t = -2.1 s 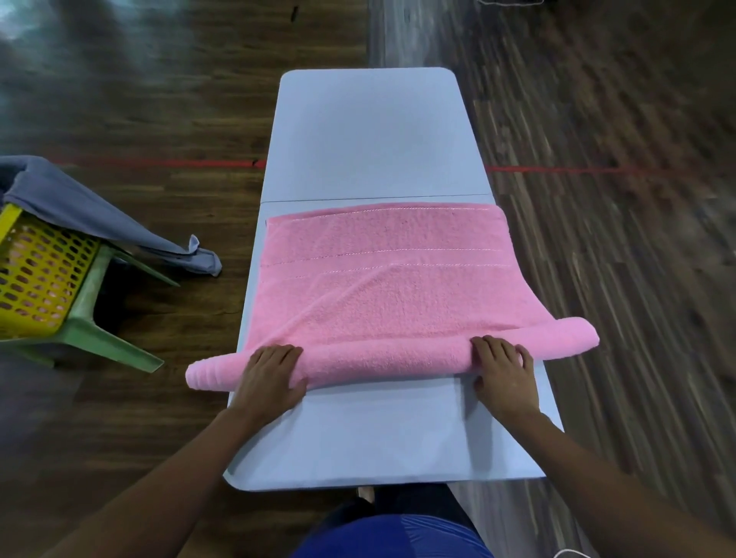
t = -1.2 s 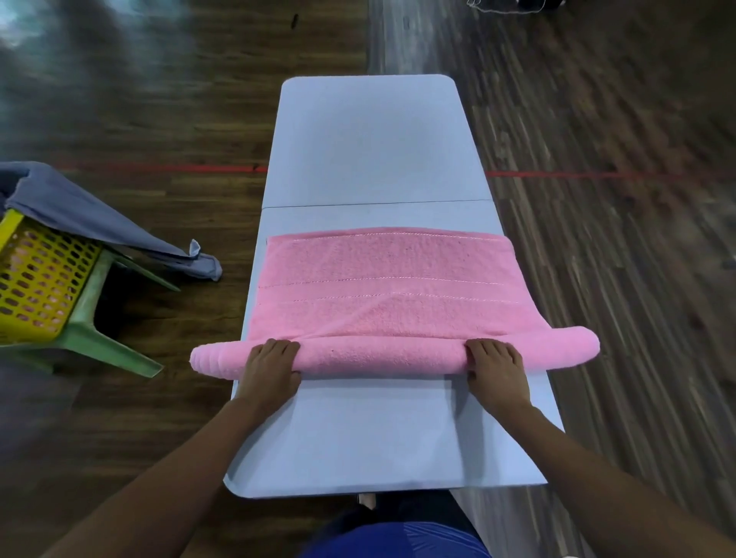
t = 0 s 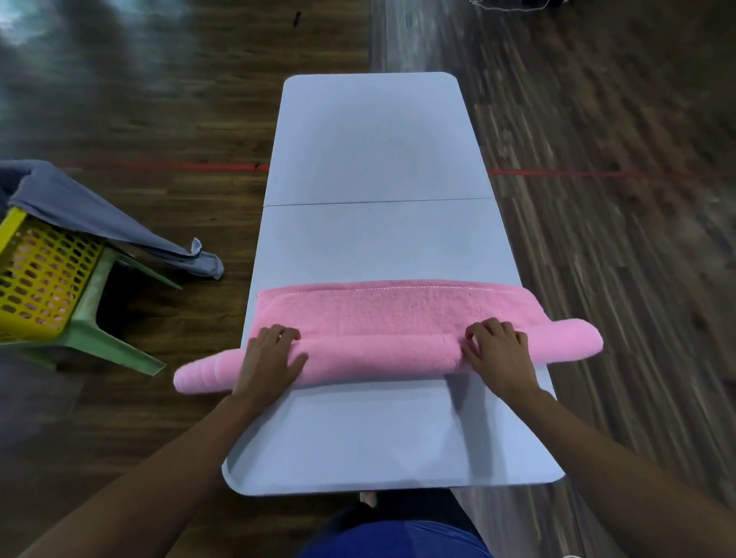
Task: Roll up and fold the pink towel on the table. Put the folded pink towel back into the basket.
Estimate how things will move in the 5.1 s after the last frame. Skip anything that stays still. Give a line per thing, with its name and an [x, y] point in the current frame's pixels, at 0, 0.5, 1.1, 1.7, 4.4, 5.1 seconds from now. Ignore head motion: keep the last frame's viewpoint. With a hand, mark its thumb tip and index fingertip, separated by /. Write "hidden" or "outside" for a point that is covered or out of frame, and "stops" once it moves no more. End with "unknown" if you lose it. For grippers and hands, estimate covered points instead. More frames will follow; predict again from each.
pink towel: [391, 337] [388, 349] [387, 338] [382, 331] [138, 453] outside
left hand: [304, 356]/[295, 343] [311, 370]/[307, 358] [310, 362]/[305, 338] [281, 349]/[273, 318] outside outside
right hand: [464, 344]/[471, 338] [458, 366]/[457, 352] [454, 354]/[457, 326] [467, 351]/[474, 320] [125, 457]/[146, 394] outside

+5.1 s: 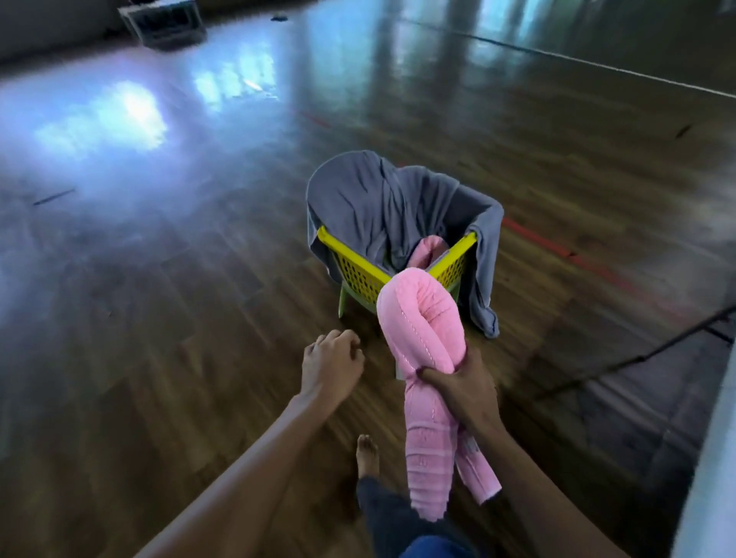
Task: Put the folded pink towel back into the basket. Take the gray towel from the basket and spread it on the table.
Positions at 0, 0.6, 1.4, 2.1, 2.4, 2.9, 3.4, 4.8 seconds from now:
pink towel: [428, 370] [400, 206] [391, 241] [389, 265] [386, 230] [361, 214] stops
left hand: [355, 348]/[357, 340] [352, 213]/[356, 214] [346, 219]/[358, 202] [347, 220]/[356, 202] [338, 211]/[344, 202] [298, 208]/[310, 203] [291, 207]/[306, 204] [319, 187]/[319, 194]
right hand: [414, 368]/[450, 338] [401, 215]/[432, 217] [390, 262]/[402, 242] [396, 282]/[405, 267] [373, 253]/[378, 252] [322, 227]/[332, 225] [322, 224]/[326, 224] [319, 200]/[324, 198]

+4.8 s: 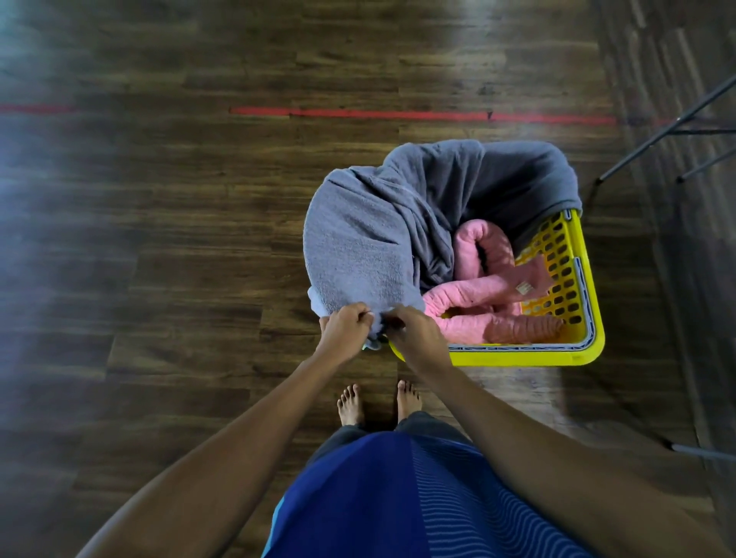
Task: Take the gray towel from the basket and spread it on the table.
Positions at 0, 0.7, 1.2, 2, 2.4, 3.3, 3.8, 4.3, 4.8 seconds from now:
gray towel: [362, 244] [360, 249] [361, 252] [363, 249] [362, 254] [364, 257] [372, 265] [381, 256] [386, 249]
left hand: [366, 309]/[370, 317] [393, 338]/[388, 321] [391, 325]/[389, 325] [368, 292]/[373, 301] [386, 298]/[389, 290] [383, 266]/[386, 274] [390, 273]/[389, 275] [357, 228]/[357, 246] [361, 195]/[361, 218]
right hand: [387, 328]/[385, 318] [403, 323]/[398, 322] [415, 329]/[411, 321] [397, 323]/[410, 327] [384, 289]/[392, 296] [391, 269]/[418, 282] [405, 257]/[432, 272] [438, 236]/[461, 255] [436, 214]/[480, 227]

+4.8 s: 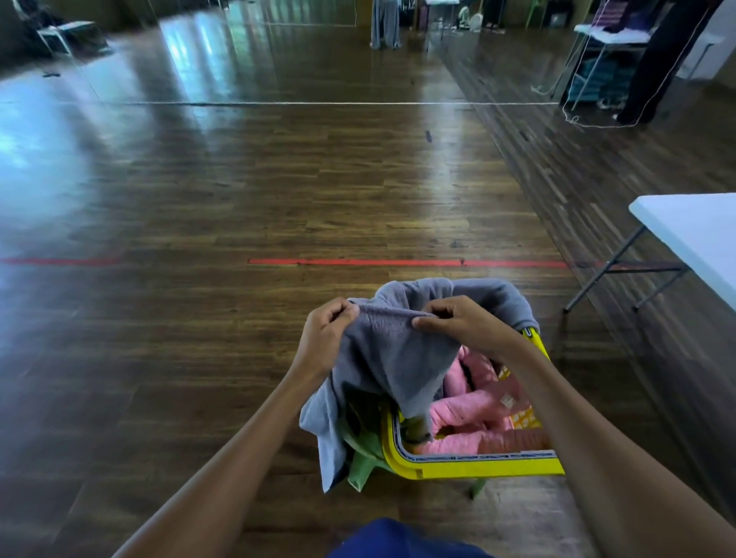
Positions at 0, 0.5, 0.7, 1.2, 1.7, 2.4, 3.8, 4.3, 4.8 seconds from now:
gray towel: [377, 354] [370, 352] [369, 354] [357, 349] [363, 347] [364, 333] [350, 308] [359, 300] [358, 300]
left hand: [357, 309]/[357, 323] [361, 292]/[363, 308] [381, 295]/[387, 298] [351, 249]/[361, 259] [388, 278]/[383, 274] [370, 247]/[382, 251] [333, 246]/[349, 238] [358, 239]/[363, 256] [378, 250]/[367, 272]
right hand: [409, 321]/[440, 328] [406, 315]/[417, 320] [394, 294]/[406, 305] [378, 288]/[395, 306] [384, 272]/[385, 282] [392, 263]/[397, 277] [408, 273]/[422, 284] [395, 238]/[396, 257] [366, 234]/[370, 260]

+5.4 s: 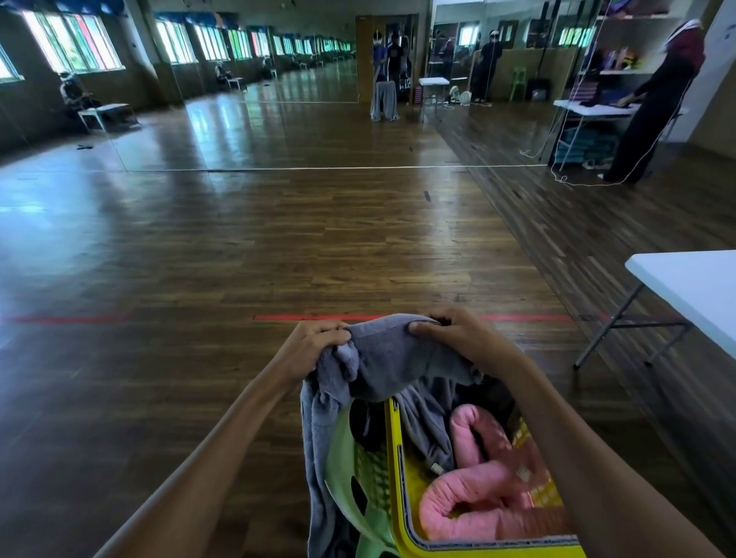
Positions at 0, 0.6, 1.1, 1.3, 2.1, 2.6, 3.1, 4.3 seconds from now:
gray towel: [362, 368] [365, 368] [316, 357] [285, 393] outside outside outside [661, 181]
left hand: [352, 332]/[349, 349] [375, 323]/[378, 338] [283, 294]/[288, 312] [243, 310]/[249, 335] [492, 476]/[495, 512] outside outside [623, 130]/[626, 127]
right hand: [406, 326]/[414, 339] [386, 338]/[388, 335] [370, 298]/[362, 290] [337, 302]/[330, 294] [661, 481]/[670, 488] outside outside outside

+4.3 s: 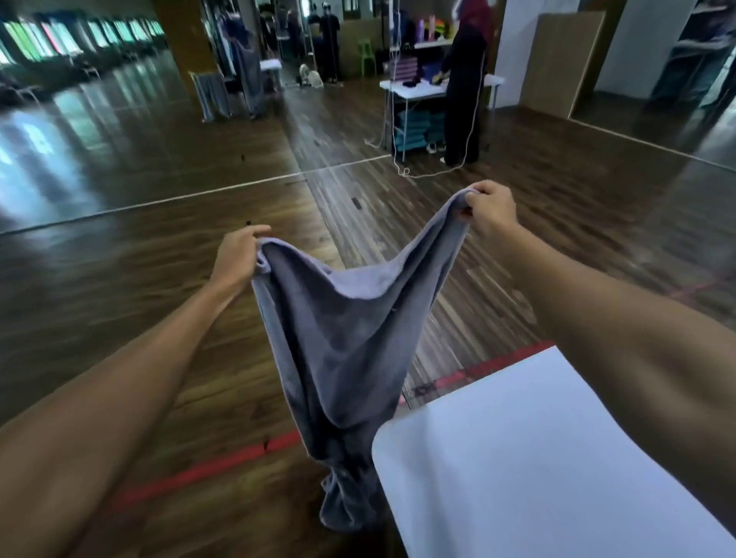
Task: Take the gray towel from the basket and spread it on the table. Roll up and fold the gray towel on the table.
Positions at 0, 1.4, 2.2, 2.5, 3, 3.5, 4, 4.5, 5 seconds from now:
gray towel: [343, 351] [522, 483] [520, 468] [522, 475] outside outside outside outside outside
left hand: [249, 252]/[267, 235] outside outside/[456, 540] outside outside unknown
right hand: [469, 203]/[460, 198] outside [633, 524]/[658, 499] outside/[683, 531] outside outside unknown

